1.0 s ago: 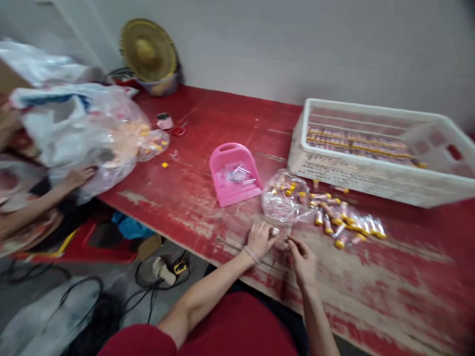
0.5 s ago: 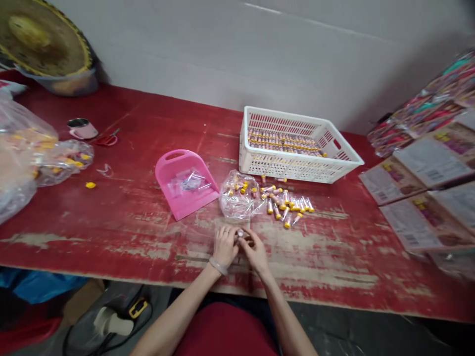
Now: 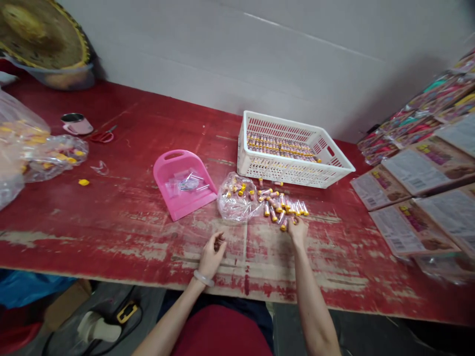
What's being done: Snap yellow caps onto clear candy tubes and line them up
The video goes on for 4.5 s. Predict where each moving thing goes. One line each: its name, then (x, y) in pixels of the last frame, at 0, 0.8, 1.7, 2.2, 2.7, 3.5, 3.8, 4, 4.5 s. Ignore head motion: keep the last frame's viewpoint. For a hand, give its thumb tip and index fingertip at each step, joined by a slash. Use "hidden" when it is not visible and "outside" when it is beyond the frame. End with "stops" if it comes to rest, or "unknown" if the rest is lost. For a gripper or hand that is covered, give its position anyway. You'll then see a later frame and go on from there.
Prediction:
yellow cap with pink stick: hidden hidden (239, 225) (239, 229) (241, 231) (238, 236) stops
clear plastic tube: hidden hidden (228, 227) (232, 230) (235, 232) (236, 236) stops
left hand: (225, 242)/(224, 234) (206, 197)/(206, 194) (226, 226)/(219, 225) (229, 226)/(227, 233) (234, 235)/(230, 231) (238, 241)/(241, 234) (240, 241)/(240, 236) (240, 240)/(239, 237) (229, 243)/(229, 233)
right hand: (291, 216)/(293, 216) (252, 199)/(250, 196) (241, 227)/(241, 225) (243, 231)/(241, 228) (244, 233)/(242, 230) (253, 233)/(251, 233) (251, 234)/(249, 232) (250, 235)/(249, 231) (245, 236)/(244, 228)

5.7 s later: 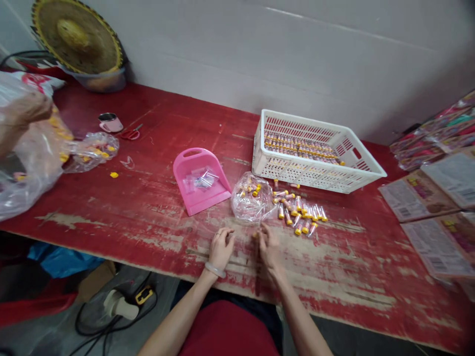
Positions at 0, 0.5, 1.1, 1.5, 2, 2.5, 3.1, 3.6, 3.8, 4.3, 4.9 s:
yellow cap with pink stick: (256, 234) (299, 226) (299, 231) (299, 231) (299, 231) (299, 231) (299, 231) (299, 231) (299, 231) (299, 231) hidden
clear plastic tube: (258, 232) (300, 222) (301, 224) (301, 224) (301, 224) (301, 224) (301, 224) (301, 224) (301, 224) (301, 224) hidden
yellow cap with pink stick: hidden hidden hidden (256, 192) (252, 218) (246, 228) (244, 233) (239, 229) (238, 230) (240, 235) (244, 236)
clear plastic tube: hidden hidden (205, 201) (218, 218) (226, 218) (236, 225) (239, 230) (238, 229) (238, 230) (239, 234) (243, 236)
left hand: (231, 235)/(234, 230) (212, 203)/(214, 198) (210, 205)/(210, 202) (224, 215)/(224, 215) (225, 214)/(219, 210) (235, 221)/(229, 218) (240, 227)/(232, 220) (239, 233)/(241, 224) (235, 237)/(238, 223) (236, 237)/(240, 231) (239, 238)/(239, 231)
right hand: (262, 230)/(262, 222) (301, 211)/(313, 208) (256, 190)/(257, 188) (257, 194)/(259, 191) (256, 214)/(252, 213) (247, 228)/(248, 228) (245, 232)/(246, 236) (252, 233)/(253, 229) (240, 234)/(239, 224) (238, 236)/(239, 229) (237, 236)/(244, 229)

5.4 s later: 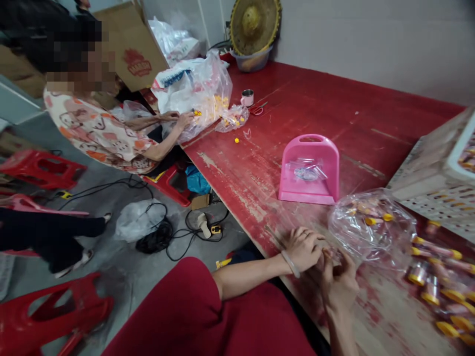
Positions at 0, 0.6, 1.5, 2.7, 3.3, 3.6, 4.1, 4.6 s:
yellow cap with pink stick: (333, 256) (335, 258) (379, 271) hidden hidden hidden hidden hidden
clear plastic tube: (332, 255) (334, 258) (379, 270) hidden hidden hidden hidden hidden
yellow cap with pink stick: hidden hidden hidden (377, 213) (347, 254) (345, 254) (346, 256) (327, 251)
clear plastic tube: hidden hidden hidden hidden (323, 239) (334, 249) (332, 246) (325, 250)
left hand: (318, 246)/(324, 238) (320, 246)/(324, 239) (309, 229)/(313, 227) (307, 199)/(309, 194) (329, 246)/(331, 241) (333, 242)/(326, 248) (339, 250)/(335, 241) (326, 253)/(327, 249)
right hand: (324, 253)/(334, 247) (327, 256)/(342, 254) (377, 265)/(377, 264) (370, 215)/(368, 213) (354, 256)/(352, 257) (350, 254)/(348, 253) (348, 253)/(343, 254) (354, 260)/(349, 254)

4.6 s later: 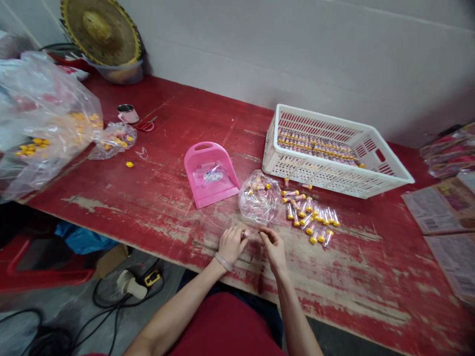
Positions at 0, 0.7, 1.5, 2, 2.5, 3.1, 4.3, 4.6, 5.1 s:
yellow cap with pink stick: (247, 233) (250, 237) (247, 234) (247, 236) (249, 235) (261, 234) (273, 237) (272, 241) (315, 226)
clear plastic tube: (246, 233) (249, 236) (247, 233) (247, 236) (249, 235) (261, 234) (272, 237) (271, 241) (316, 225)
left hand: (247, 235)/(246, 232) (247, 240)/(249, 233) (238, 242)/(247, 234) (239, 240)/(247, 233) (242, 239)/(249, 232) (238, 234)/(242, 225) (238, 231)/(241, 227) (237, 230)/(239, 226) (232, 228)/(235, 224)
right hand: (260, 230)/(259, 226) (248, 241)/(250, 232) (249, 239)/(247, 230) (248, 240)/(246, 230) (248, 238)/(248, 230) (259, 236)/(260, 231) (272, 239)/(274, 235) (269, 241)/(271, 236) (312, 221)/(322, 222)

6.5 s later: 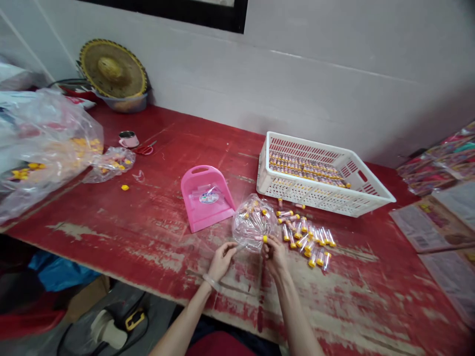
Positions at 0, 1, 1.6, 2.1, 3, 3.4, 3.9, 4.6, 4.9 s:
yellow cap with pink stick: (263, 238) (248, 257) (240, 253) (240, 252) (238, 250) (237, 250) (235, 247) (242, 249) (236, 246)
left hand: (235, 248)/(238, 246) (242, 251)/(240, 248) (242, 256)/(239, 252) (241, 255)/(237, 252) (240, 252)/(237, 251) (238, 252)/(234, 250) (238, 248)/(234, 249) (237, 239)/(235, 251) (239, 246)/(236, 245)
right hand: (264, 237)/(265, 238) (250, 258)/(251, 260) stops

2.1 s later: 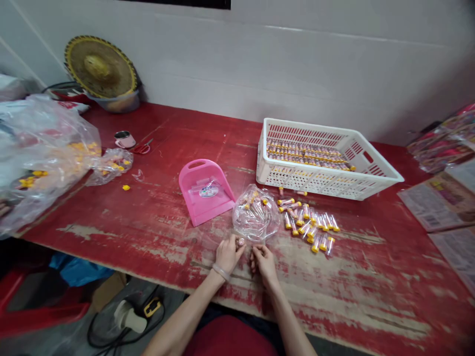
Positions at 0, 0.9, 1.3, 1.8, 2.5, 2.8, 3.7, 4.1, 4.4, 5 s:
yellow cap with pink stick: (241, 241) (239, 239) (237, 239) (236, 237) (241, 238) (236, 235) (239, 240) (261, 252) (327, 249) (319, 248)
clear plastic tube: (240, 241) (238, 239) (236, 239) (234, 237) (234, 233) (234, 235) (237, 240) (255, 248) (327, 248) (319, 244)
left hand: (243, 243)/(239, 241) (242, 241)/(238, 240) (239, 241)/(235, 239) (239, 237)/(235, 238) (237, 229)/(236, 240) (239, 236)/(237, 234) (243, 242)/(241, 243) (247, 243)/(248, 239) (241, 245)/(240, 242) (207, 206)/(204, 198)
right hand: (252, 245)/(254, 248) (252, 246)/(253, 249) (252, 246)/(252, 249) (252, 246)/(252, 250) (252, 246)/(252, 249) (251, 246)/(252, 249) (250, 248)/(251, 246) (264, 251)/(260, 246) (327, 246)/(323, 242) (316, 244)/(317, 238)

